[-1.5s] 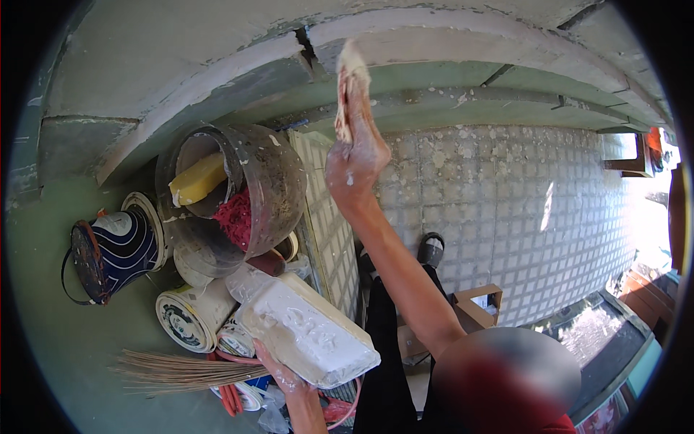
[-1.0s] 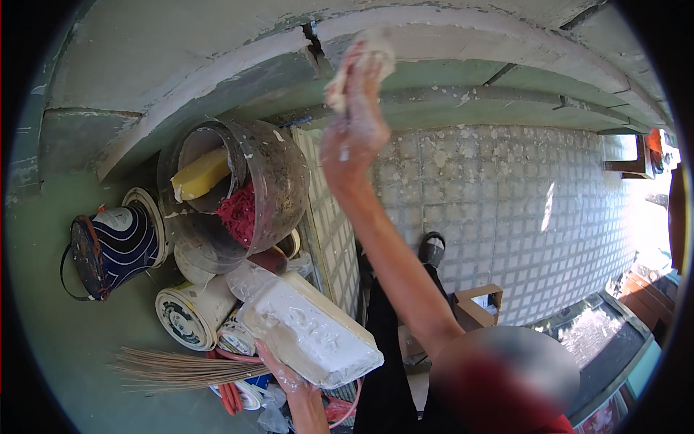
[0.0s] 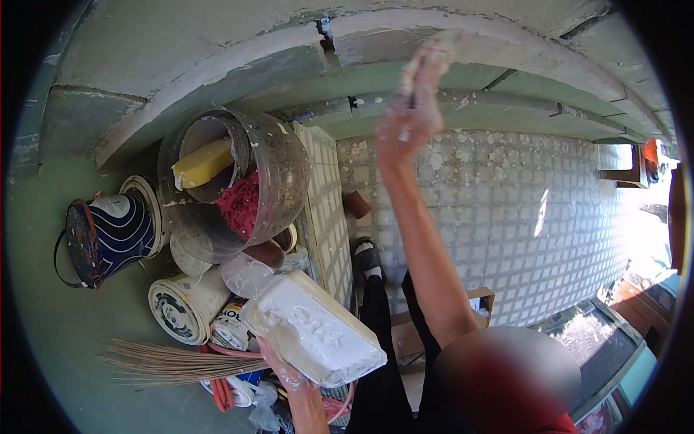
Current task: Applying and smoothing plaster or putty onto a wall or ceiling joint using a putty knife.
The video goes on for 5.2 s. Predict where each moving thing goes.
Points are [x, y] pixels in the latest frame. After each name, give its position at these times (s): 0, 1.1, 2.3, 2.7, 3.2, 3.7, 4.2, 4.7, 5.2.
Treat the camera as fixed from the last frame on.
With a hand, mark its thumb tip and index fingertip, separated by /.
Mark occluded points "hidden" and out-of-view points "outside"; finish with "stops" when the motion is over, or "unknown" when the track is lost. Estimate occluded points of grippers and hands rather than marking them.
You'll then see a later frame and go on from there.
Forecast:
rectangular plastic tray of white putty: [313, 329] [314, 330] hidden [317, 328] [321, 332] [306, 342] [307, 347] [300, 349] [309, 345]
wide red plaster-covered putty scraper: [425, 65] [476, 99] [410, 99] [336, 89] [407, 72] [396, 34] [451, 46] [450, 55] [467, 58]
right hand: [413, 82]/[434, 58] [471, 119]/[473, 101] [396, 113]/[415, 81] [343, 117]/[342, 81] [407, 100]/[422, 69] [405, 89]/[403, 39] [463, 99]/[451, 62] [459, 100]/[433, 46] [480, 105]/[461, 49]

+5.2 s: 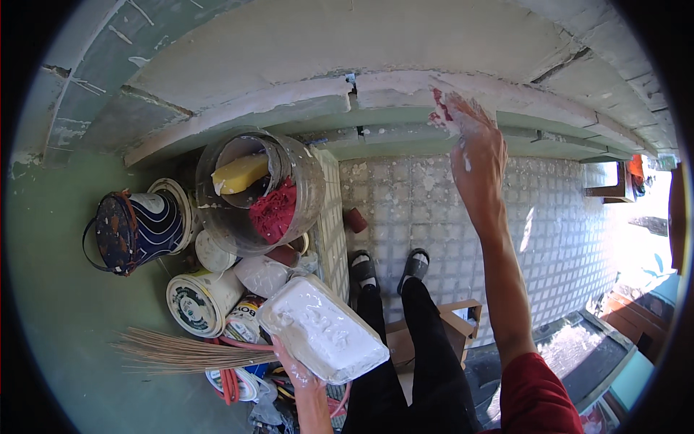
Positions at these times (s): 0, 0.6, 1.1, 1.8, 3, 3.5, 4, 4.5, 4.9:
rectangular plastic tray of white putty: [323, 329] [325, 327] [323, 328] [317, 333] [348, 322] [410, 281] [432, 274] [470, 279] [442, 296]
wide red plaster-covered putty scraper: [455, 110] [429, 109] [438, 118] [366, 113] [402, 126] [525, 210] [543, 225] [563, 139] [529, 109]
left hand: [266, 336]/[284, 311] [269, 335]/[286, 310] [269, 334]/[282, 313] [264, 339]/[279, 317] [298, 328]/[309, 305] [362, 285]/[374, 263] [393, 273]/[400, 256] [445, 280]/[444, 263] [416, 301]/[416, 284]
right hand: [463, 144]/[451, 104] [437, 143]/[423, 107] [428, 131]/[439, 108] [360, 127]/[371, 104] [403, 148]/[412, 124] [548, 242]/[534, 216] [563, 241]/[556, 228] [552, 150]/[555, 139] [515, 117]/[527, 110]

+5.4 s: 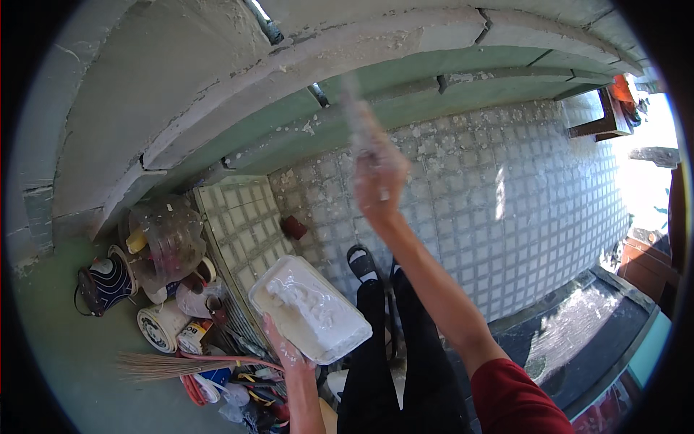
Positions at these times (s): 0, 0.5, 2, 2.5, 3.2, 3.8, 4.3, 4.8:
rectangular plastic tray of white putty: [310, 309] [309, 318] [295, 326] [295, 328] [296, 331] [297, 332] [284, 334] [286, 331]
wide red plaster-covered putty scraper: [355, 111] [289, 106] [249, 145] [262, 134] [335, 84] [415, 80] [309, 85] [304, 83]
left hand: [261, 315]/[279, 293] [263, 322]/[282, 302] [251, 330]/[270, 310] [248, 334]/[269, 313] [250, 337]/[269, 315] [252, 337]/[271, 316] [240, 338]/[258, 316] [242, 335]/[260, 313]
right hand: [356, 141]/[363, 110] [304, 129]/[297, 102] [268, 163]/[260, 137] [290, 148]/[269, 123] [336, 119]/[337, 81] [409, 110]/[413, 96] [309, 113]/[310, 79] [302, 104]/[307, 73]

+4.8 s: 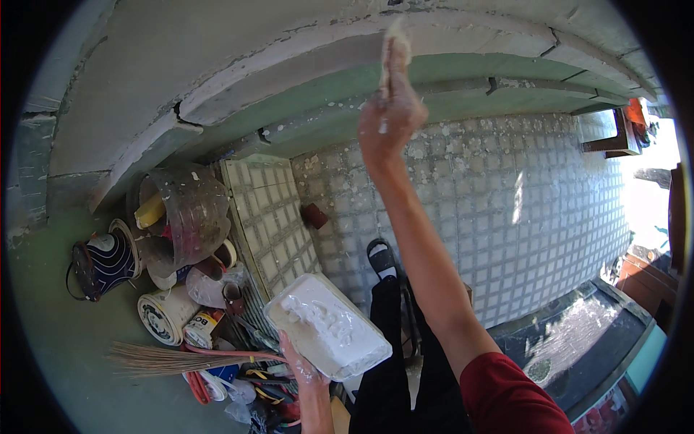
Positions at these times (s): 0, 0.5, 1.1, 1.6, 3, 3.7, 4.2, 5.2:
rectangular plastic tray of white putty: [327, 327] [318, 330] [324, 324] [322, 326] outside hidden hidden hidden
wide red plaster-covered putty scraper: [394, 54] [412, 66] [494, 73] [521, 78] hidden hidden hidden hidden
left hand: [277, 332]/[295, 307] [268, 335]/[286, 310] [272, 329]/[289, 303] [270, 332]/[286, 305] outside/[488, 387] unknown
right hand: [386, 76]/[400, 45] [407, 85]/[420, 55] [487, 80]/[507, 64] [506, 83]/[519, 67] unknown

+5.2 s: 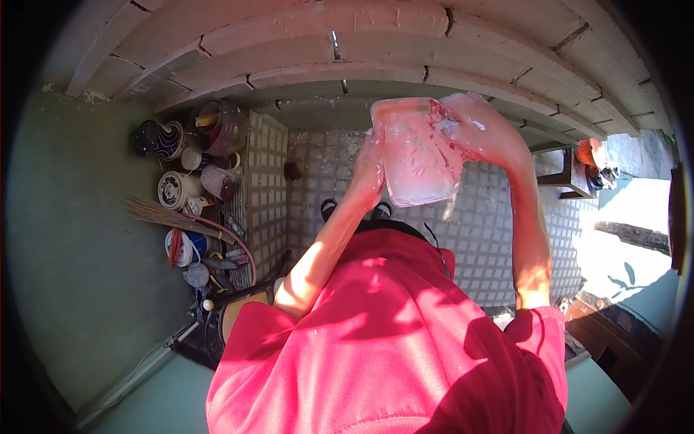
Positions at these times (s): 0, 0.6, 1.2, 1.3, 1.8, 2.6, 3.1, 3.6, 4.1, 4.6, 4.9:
rectangular plastic tray of white putty: [414, 152] [408, 152] [413, 150] [416, 149] [416, 147] [417, 148] [419, 147] [416, 152] [398, 140] [377, 129] [377, 124]
wide red plaster-covered putty scraper: [441, 139] [423, 143] [421, 143] [424, 139] [446, 136] [415, 144] [452, 132] [420, 141] [433, 138] [410, 127] [407, 123]
left hand: [375, 125]/[395, 124] [370, 128]/[393, 128] [377, 127]/[397, 128] [377, 125]/[398, 127] [378, 123]/[400, 125] [384, 123]/[407, 123] [384, 124]/[405, 124] [384, 126]/[403, 127] [365, 120]/[388, 125] [352, 117]/[364, 119] [354, 112]/[365, 114]
right hand: [444, 127]/[443, 113] [432, 132]/[432, 135] [431, 133]/[430, 129] [433, 130]/[434, 124] [455, 136]/[452, 121] [427, 148]/[422, 127] [461, 127]/[459, 112] [431, 136]/[428, 123] [439, 138]/[433, 127] [417, 139]/[417, 125] [412, 133]/[414, 121]

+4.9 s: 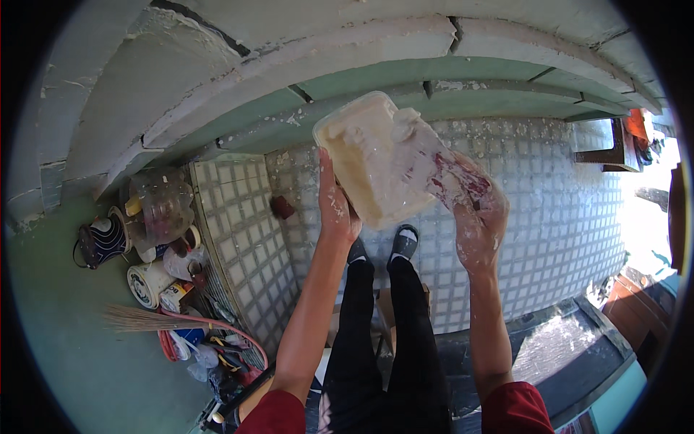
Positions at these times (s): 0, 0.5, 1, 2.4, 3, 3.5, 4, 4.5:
rectangular plastic tray of white putty: [372, 161] [377, 152] [371, 143] hidden [367, 125] [366, 141] [366, 156] [323, 216]
wide red plaster-covered putty scraper: [438, 166] [439, 159] [427, 145] [403, 84] [404, 89] [406, 92] [424, 89] [338, 82]
left hand: [317, 153]/[345, 141] [330, 145]/[353, 135] [323, 137]/[345, 126] unknown
right hand: [454, 192]/[454, 157] [456, 200]/[458, 155] [441, 183]/[446, 143] [422, 101]/[416, 86] [417, 98]/[411, 83] [414, 100]/[410, 84] [421, 110]/[414, 97] [338, 103]/[341, 88]

